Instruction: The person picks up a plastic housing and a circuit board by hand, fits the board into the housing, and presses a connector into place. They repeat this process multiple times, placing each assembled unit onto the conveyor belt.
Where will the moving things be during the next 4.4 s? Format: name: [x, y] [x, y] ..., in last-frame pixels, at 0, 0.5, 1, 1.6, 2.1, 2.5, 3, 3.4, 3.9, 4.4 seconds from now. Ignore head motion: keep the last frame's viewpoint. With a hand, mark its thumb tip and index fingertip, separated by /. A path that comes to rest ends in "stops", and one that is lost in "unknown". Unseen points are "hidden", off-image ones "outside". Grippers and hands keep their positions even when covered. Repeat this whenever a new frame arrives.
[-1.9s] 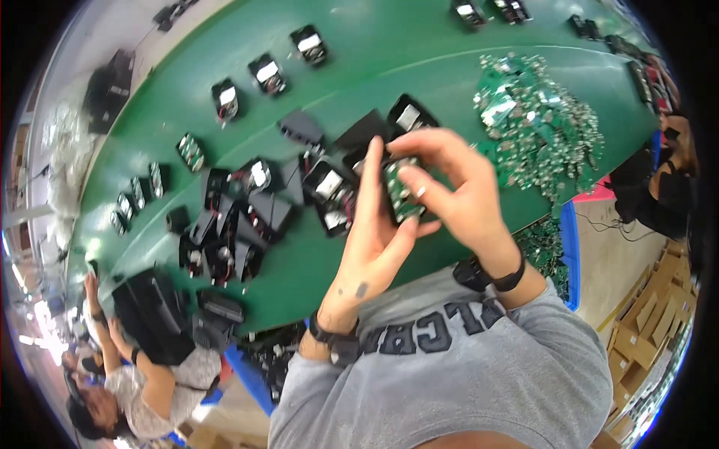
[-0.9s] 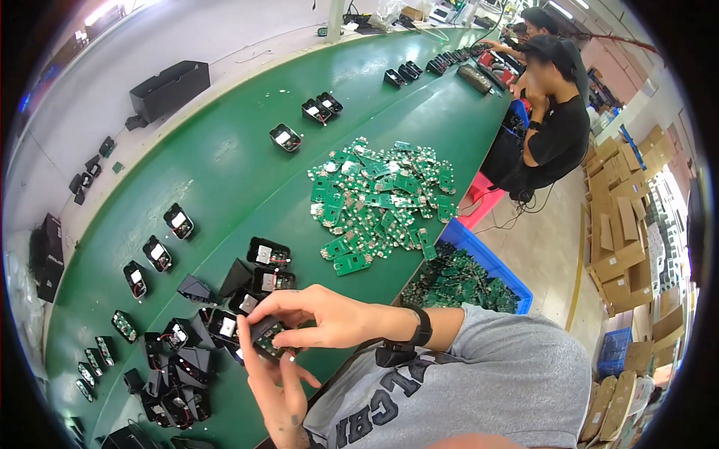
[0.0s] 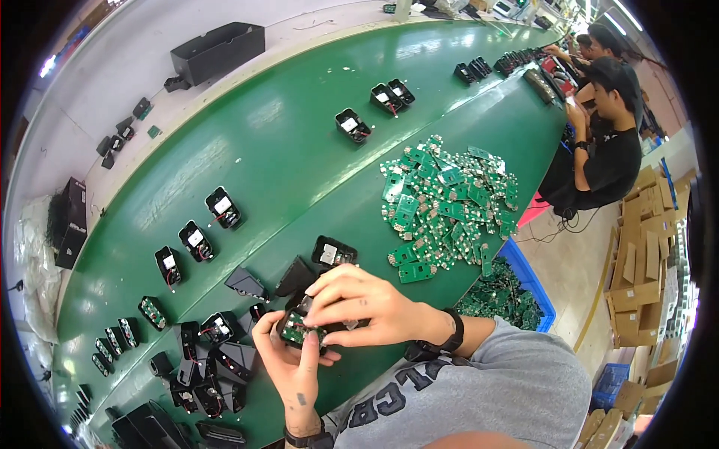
black housing with green circuit board: [299, 327] [311, 314] [319, 325] [318, 319] [322, 319] [323, 319] [301, 344] [293, 327] [288, 323] [289, 310]
left hand: [314, 333]/[284, 309] [328, 327]/[294, 290] [327, 331]/[299, 304] [333, 332]/[297, 319] [337, 333]/[302, 322] [339, 334]/[304, 321] [301, 345]/[291, 324] [301, 342]/[271, 325] [304, 338]/[263, 323] [298, 332]/[263, 312]
right hand: [329, 336]/[314, 319] [329, 315]/[324, 307] [333, 311]/[329, 307] [338, 319]/[342, 316] [338, 320]/[344, 315] [339, 324]/[339, 315] [347, 355]/[338, 350] [321, 326]/[322, 318] [313, 335]/[310, 324] [334, 319]/[302, 306]

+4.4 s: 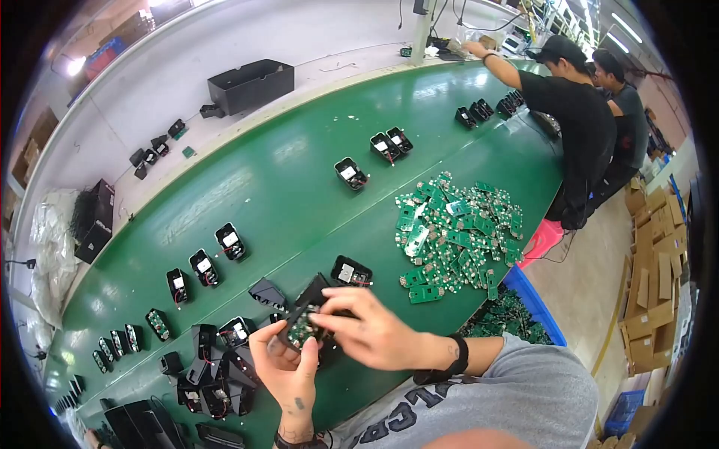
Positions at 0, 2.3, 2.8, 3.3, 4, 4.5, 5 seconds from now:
black housing with green circuit board: [303, 326] [241, 236] stops
black plastic housing with wires: [178, 285] [178, 285] [178, 285] [178, 285] [159, 333] [286, 384] [313, 362]
left hand: [311, 342]/[280, 322] [76, 334]/[73, 314] [157, 302]/[148, 299] [160, 291]/[149, 270] [162, 324]/[155, 306] [286, 391]/[263, 354] [318, 381]/[288, 331]
right hand: [345, 334]/[317, 316] [502, 202]/[489, 179] [416, 234]/[393, 215] [464, 289]/[484, 250] [479, 256]/[476, 240] [479, 238]/[475, 225] [393, 243]/[382, 227]

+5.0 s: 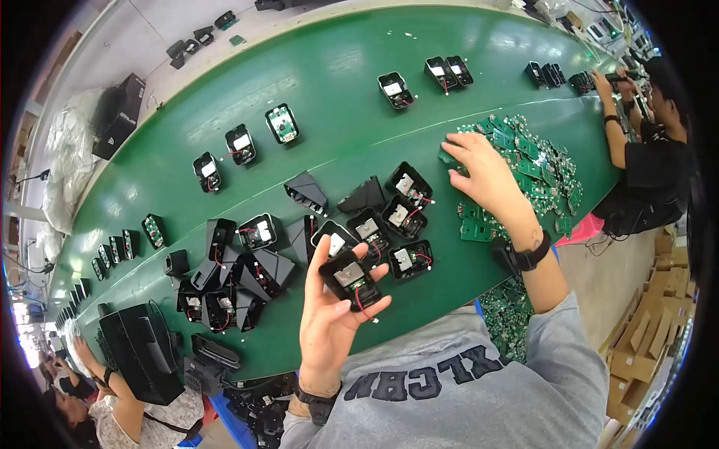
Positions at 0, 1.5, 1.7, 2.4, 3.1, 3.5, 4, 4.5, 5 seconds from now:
black plastic housing with wires: [351, 281] [380, 266] [394, 270] [408, 279] [404, 277] [379, 283] [370, 271] [383, 273] [391, 267]
green circuit board: [452, 158] [398, 284] [398, 276] [402, 280] [398, 284] [383, 286] [376, 268] [384, 268] [390, 265]
left hand: [346, 305]/[322, 238] [386, 287]/[356, 226] [392, 298]/[366, 228] [404, 296]/[382, 236] [400, 296]/[400, 249] [396, 301]/[369, 250] [398, 287]/[346, 232] [411, 283]/[387, 238] [399, 273]/[372, 242]
right hand: [456, 169]/[450, 148] [410, 277]/[403, 264] [410, 270]/[400, 252] [405, 287]/[389, 243] [403, 289]/[384, 250] [389, 297]/[371, 253] [401, 304]/[393, 302] [417, 272]/[419, 259] [414, 272]/[408, 256]

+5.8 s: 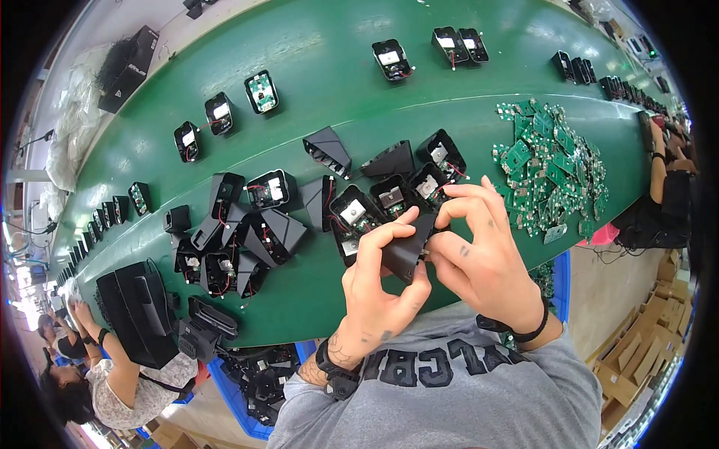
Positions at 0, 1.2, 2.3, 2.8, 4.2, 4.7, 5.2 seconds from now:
black plastic housing with wires: [407, 247] [418, 250] [396, 235] [322, 87] [312, 81] stops
green circuit board: hidden [417, 250] [395, 239] [324, 87] [312, 80] stops
black plastic housing with wires: [188, 141] [188, 141] [188, 141] [188, 141] [188, 141] [166, 150] hidden
left hand: [421, 267]/[405, 226] [414, 258]/[415, 217] [360, 245]/[346, 200] [290, 87]/[299, 51] [201, 88]/[173, 69] [204, 133]/[177, 115] [225, 128]/[205, 110]
right hand: [442, 258]/[441, 249] [454, 259]/[454, 244] [400, 276]/[390, 250] [455, 253]/[453, 237] [469, 217]/[464, 213] [474, 216]/[470, 213] [467, 226]/[464, 221]

